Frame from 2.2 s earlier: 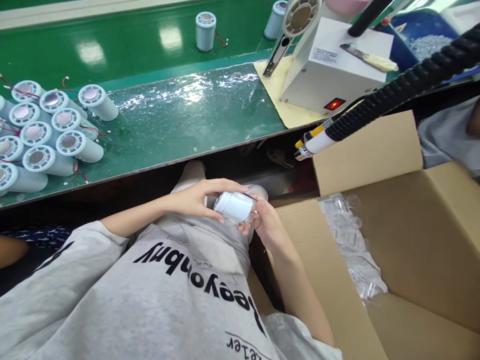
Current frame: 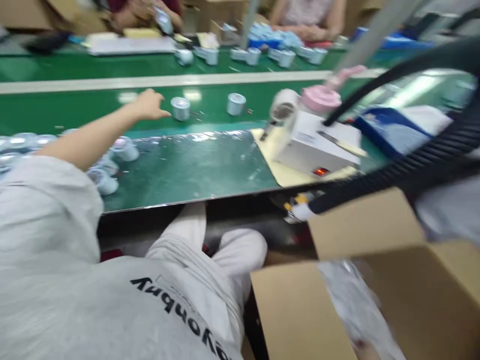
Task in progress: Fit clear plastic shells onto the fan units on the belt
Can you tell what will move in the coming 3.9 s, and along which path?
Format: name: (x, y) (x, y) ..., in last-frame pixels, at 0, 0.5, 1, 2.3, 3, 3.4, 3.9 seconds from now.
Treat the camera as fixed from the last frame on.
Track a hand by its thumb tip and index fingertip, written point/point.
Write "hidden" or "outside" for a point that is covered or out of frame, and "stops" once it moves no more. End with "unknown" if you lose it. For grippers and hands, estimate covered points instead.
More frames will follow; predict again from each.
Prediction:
light blue fan unit: (125, 149) (113, 152) (186, 224) (210, 256) (210, 262) (211, 265) (211, 259)
clear plastic shell: hidden hidden (239, 280) (206, 268) (205, 271) (207, 273) (210, 265)
left hand: (168, 112)/(160, 102) (145, 152)/(119, 144) (201, 204)/(205, 219) (207, 274)/(233, 238) (207, 275)/(232, 245) (206, 277)/(232, 248) (210, 270)/(230, 242)

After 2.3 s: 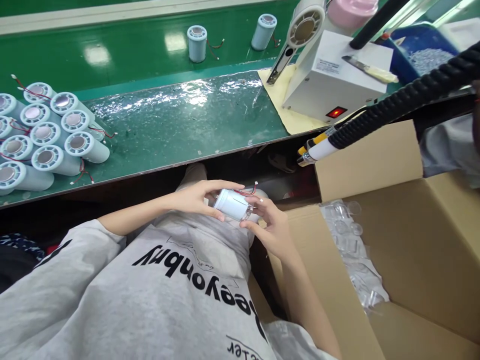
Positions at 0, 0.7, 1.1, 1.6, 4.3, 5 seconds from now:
light blue fan unit: (232, 204) (234, 208) (236, 209) (235, 205) (193, 31) (193, 31)
light blue fan unit: (71, 107) (71, 107) (71, 107) (71, 107) (217, 190) (234, 201)
clear plastic shell: (239, 206) (239, 208) (242, 209) (239, 205) (193, 35) (193, 35)
clear plastic shell: hidden hidden hidden hidden (249, 187) (242, 203)
left hand: (226, 224)/(248, 190) (226, 225)/(248, 196) (225, 227)/(248, 199) (228, 221)/(245, 193) (232, 167)/(230, 186) (231, 218)/(247, 192)
right hand: (237, 221)/(243, 200) (253, 207)/(245, 200) (257, 196)/(242, 209) (250, 201)/(242, 205) (239, 195)/(234, 174) (256, 197)/(253, 214)

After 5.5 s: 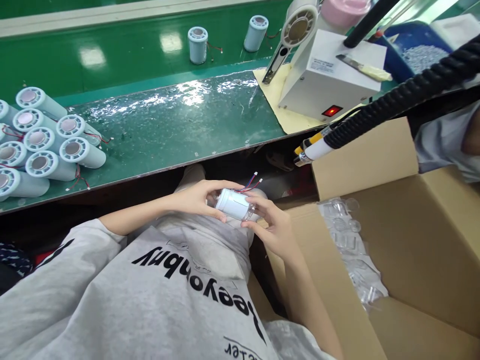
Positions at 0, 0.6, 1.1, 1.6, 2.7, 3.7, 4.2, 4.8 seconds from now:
light blue fan unit: (233, 204) (234, 209) (234, 211) (235, 212) (226, 211) (164, 43) stops
light blue fan unit: (77, 129) (77, 129) (77, 129) (77, 129) hidden (69, 134) (105, 110) (224, 201)
clear plastic shell: (239, 206) (238, 210) (238, 213) (239, 214) (226, 214) (165, 47) stops
clear plastic shell: hidden hidden hidden hidden hidden hidden (315, 207) (247, 207)
left hand: (228, 225)/(247, 190) (225, 228)/(249, 195) (224, 230)/(249, 197) (229, 229)/(248, 202) (219, 205)/(227, 193) (107, 128)/(82, 121) (119, 97)/(135, 121) (236, 207)/(238, 197)
right hand: (240, 222)/(243, 201) (247, 219)/(247, 200) (256, 204)/(242, 207) (259, 199)/(229, 218) (257, 218)/(244, 204) unknown

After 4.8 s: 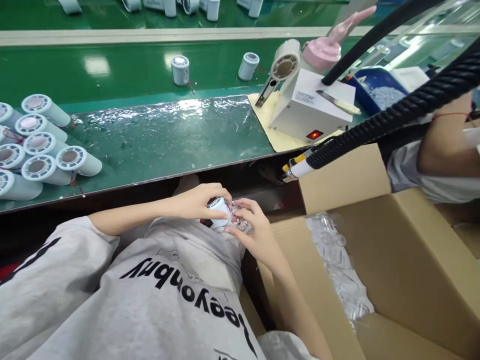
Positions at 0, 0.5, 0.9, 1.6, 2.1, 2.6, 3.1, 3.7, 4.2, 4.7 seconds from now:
light blue fan unit: (180, 70) (180, 70) (180, 70) (180, 70) (180, 70) (180, 70) (180, 70) (180, 70) (230, 49) (244, 166)
light blue fan unit: (219, 211) (229, 216) (229, 218) (231, 224) (231, 225) (230, 218) (229, 225) (174, 27) (180, 41) (180, 41)
clear plastic shell: (180, 73) (180, 73) (180, 73) (180, 73) (180, 73) (180, 73) (180, 73) (180, 73) (229, 53) (245, 169)
clear plastic shell: (240, 218) (235, 217) (234, 221) (235, 225) (235, 227) (234, 220) (232, 227) (175, 32) (180, 44) (180, 44)
left hand: (230, 218)/(232, 208) (226, 231)/(241, 205) (223, 238)/(242, 204) (222, 241)/(246, 211) (220, 241)/(244, 213) (225, 232)/(240, 202) (219, 239)/(240, 202) (187, 65)/(174, 50) (237, 76)/(234, 57) (238, 174)/(258, 174)
right hand: (227, 222)/(230, 223) (243, 219)/(244, 223) (236, 236)/(240, 218) (248, 224)/(244, 215) (248, 207)/(232, 221) (239, 228)/(239, 216) (233, 239)/(230, 213) (274, 206)/(264, 202) (268, 205)/(258, 201) (223, 184)/(260, 132)

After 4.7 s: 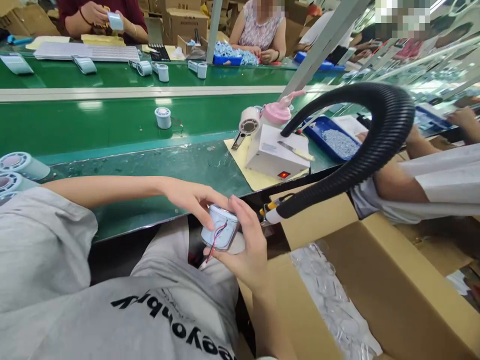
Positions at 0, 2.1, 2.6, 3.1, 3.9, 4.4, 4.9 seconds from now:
light blue fan unit: (220, 228) (214, 124) stops
light blue fan unit: hidden (12, 244) (125, 257) (195, 261) (210, 263) (211, 270) (217, 264)
clear plastic shell: (221, 230) (213, 127) stops
clear plastic shell: hidden hidden hidden (225, 258) (216, 262) (217, 270) (222, 264)
left hand: (214, 240)/(234, 232) (59, 228)/(69, 206) (147, 219)/(155, 229) (205, 250)/(209, 250) (209, 280)/(222, 245) (206, 294)/(227, 251) (210, 286)/(231, 245)

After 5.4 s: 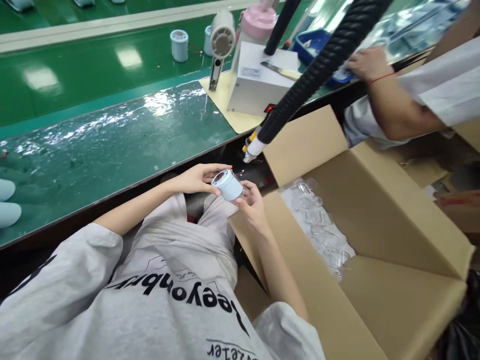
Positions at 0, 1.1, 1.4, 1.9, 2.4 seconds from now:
light blue fan unit: (227, 185) (218, 214) (216, 215) (215, 220) (211, 215)
clear plastic shell: (231, 187) (223, 214) (220, 217) (219, 222) (214, 217)
left hand: (221, 199)/(235, 170) (208, 234)/(235, 197) (206, 235)/(232, 198) (204, 237)/(227, 209) (207, 233)/(222, 198)
right hand: (235, 199)/(238, 185) (227, 224)/(230, 203) (232, 215)/(227, 206) (233, 202)/(214, 221) (215, 235)/(217, 214)

